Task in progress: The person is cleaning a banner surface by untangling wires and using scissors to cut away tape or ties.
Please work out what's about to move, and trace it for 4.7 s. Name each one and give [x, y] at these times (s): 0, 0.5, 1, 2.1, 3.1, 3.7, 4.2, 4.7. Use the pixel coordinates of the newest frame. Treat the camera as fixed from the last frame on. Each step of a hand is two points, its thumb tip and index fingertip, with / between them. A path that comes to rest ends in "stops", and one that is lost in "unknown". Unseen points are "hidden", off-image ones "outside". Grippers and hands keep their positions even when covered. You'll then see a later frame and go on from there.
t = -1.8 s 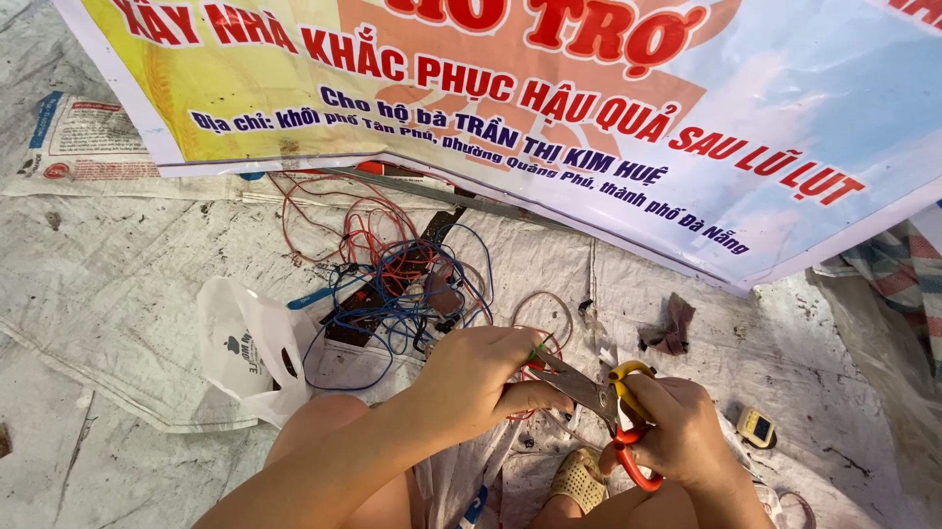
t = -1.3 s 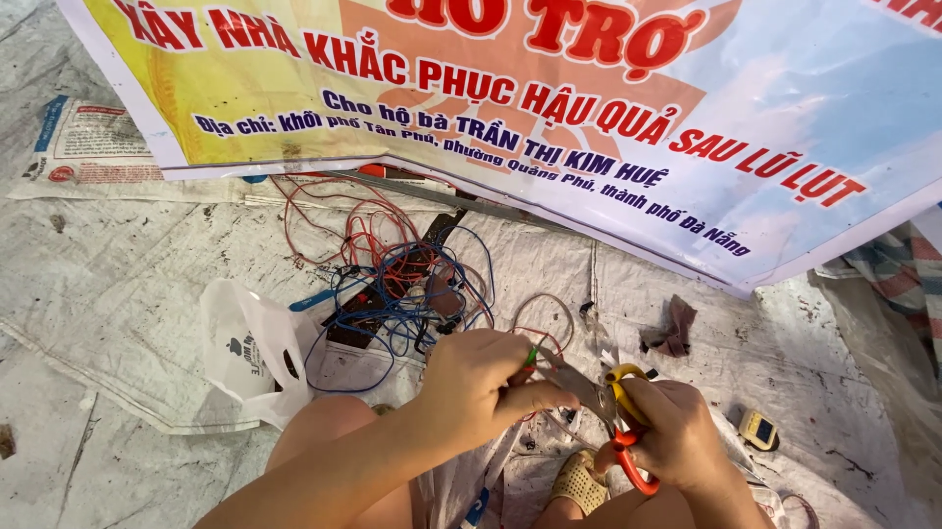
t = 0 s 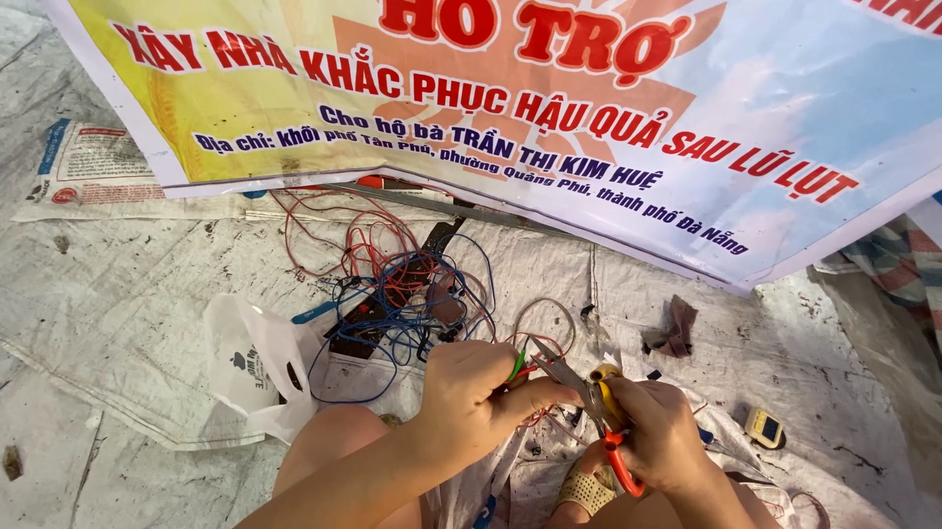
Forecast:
scissors with orange and yellow handles: [595, 408] [589, 392] [586, 383] [579, 371] [623, 353] [664, 325] [641, 317] [612, 325]
grey cable with red and green ends: [512, 375] [514, 360] [513, 342] [508, 324] [500, 294] [494, 259] stops
left hand: [578, 400]/[501, 406] [574, 376]/[492, 393] [573, 353]/[490, 374] [566, 331]/[495, 355] [563, 342]/[507, 324] [522, 272]/[507, 265] [507, 270]/[511, 240] [508, 269]/[510, 238]
right hand: [575, 471]/[603, 391] [567, 458]/[603, 387] [559, 444]/[599, 391] [551, 418]/[600, 386] [642, 412]/[578, 366] [679, 355]/[605, 337] [606, 356]/[607, 314] [580, 359]/[585, 321]

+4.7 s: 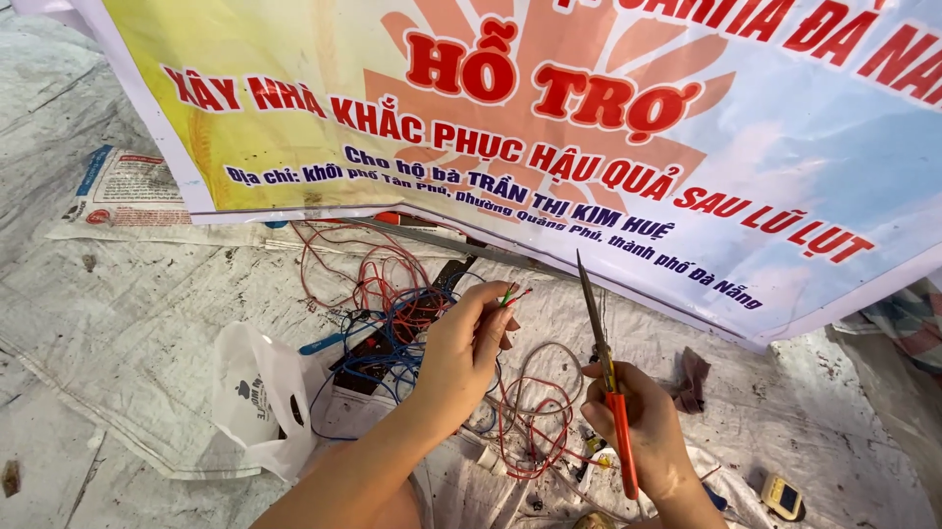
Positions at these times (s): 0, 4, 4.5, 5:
scissors with orange and yellow handles: [611, 379] hidden hidden [669, 387]
grey cable with red and green ends: [500, 307] [289, 331] stops
long blue wire: [390, 344] [425, 371] [412, 345] [410, 300]
left hand: [508, 318]/[511, 289] [352, 327]/[356, 320] [363, 295]/[362, 289] [405, 219]/[397, 209]

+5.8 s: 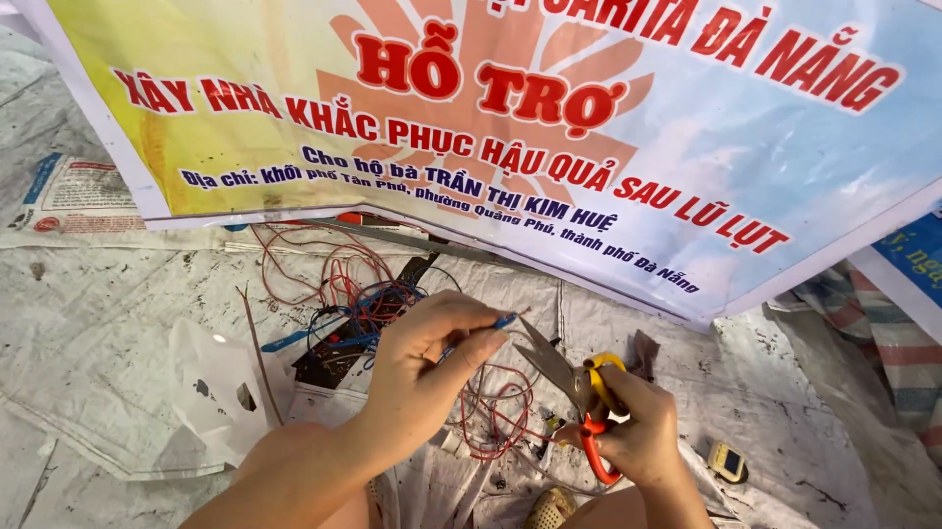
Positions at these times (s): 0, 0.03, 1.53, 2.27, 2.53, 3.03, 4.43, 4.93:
scissors with orange and yellow handles: [580, 392] [580, 392] [577, 394] [571, 385] [566, 378] [560, 365] [571, 384] [575, 387]
left hand: [499, 342]/[502, 324] [498, 345]/[502, 329] [485, 353]/[495, 340] [487, 342]/[490, 330] [486, 335]/[485, 329] [483, 326]/[490, 311] [499, 349]/[501, 339] [507, 351]/[505, 340]
right hand: [560, 438]/[591, 376] [564, 436]/[592, 377] [553, 424]/[590, 383] [548, 422]/[578, 371] [548, 420]/[576, 369] [540, 400]/[571, 357] [545, 432]/[573, 377] [552, 440]/[569, 369]

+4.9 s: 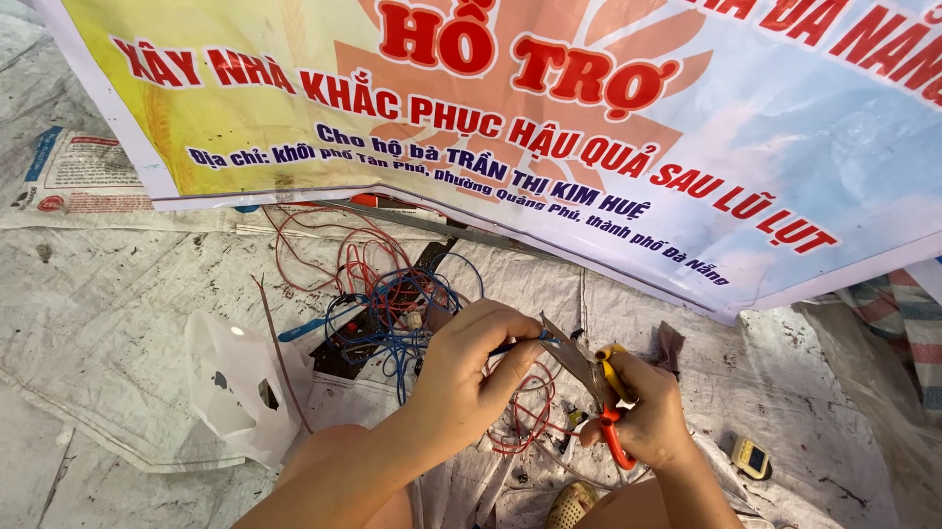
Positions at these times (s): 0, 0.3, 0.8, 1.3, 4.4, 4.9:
scissors with orange and yellow handles: [598, 385] [592, 380] [586, 371] [600, 361] hidden hidden
printed banner with red lettering: [495, 109] [495, 109] [495, 109] [495, 109] [585, 87] [670, 105]
left hand: [538, 351]/[536, 339] [533, 333]/[530, 324] [528, 319]/[527, 311] [484, 278]/[491, 269] unknown
right hand: [570, 439]/[592, 366] [562, 419]/[589, 372] [570, 407]/[589, 359] [581, 400]/[607, 368] [755, 206]/[809, 165] outside

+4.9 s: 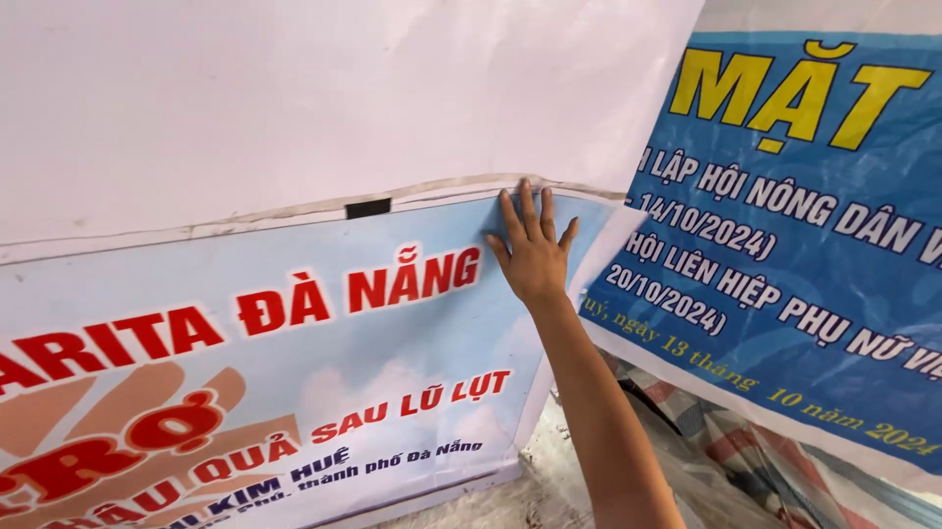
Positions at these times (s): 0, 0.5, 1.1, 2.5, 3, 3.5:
printed banner with red lettering: [221, 389] [253, 367] [313, 368] [137, 427] stops
right hand: [492, 237]/[503, 194] [557, 202]/[590, 171] [592, 194]/[586, 199] unknown

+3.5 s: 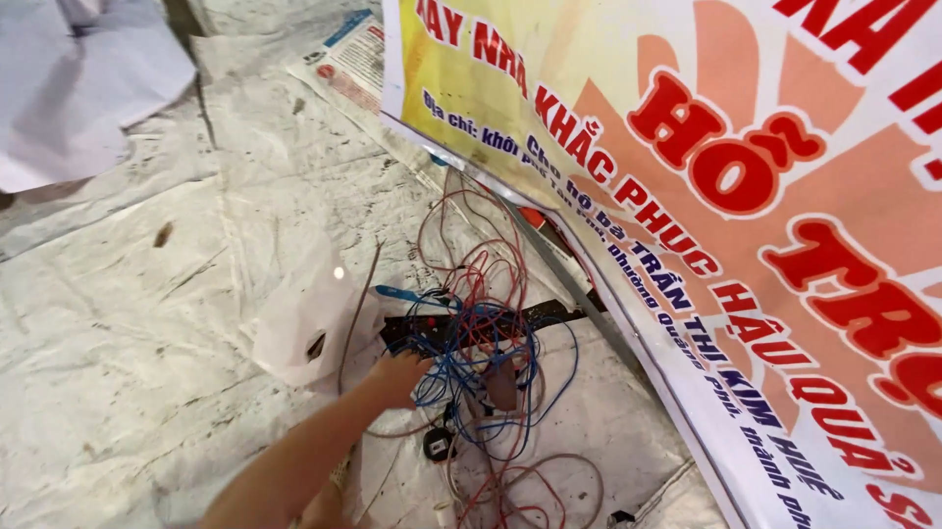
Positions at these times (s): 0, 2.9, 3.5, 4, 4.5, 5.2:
long blue wire: [468, 367] outside outside hidden hidden hidden
left hand: [412, 406]/[427, 361] outside/[632, 517] [626, 442]/[619, 488] unknown

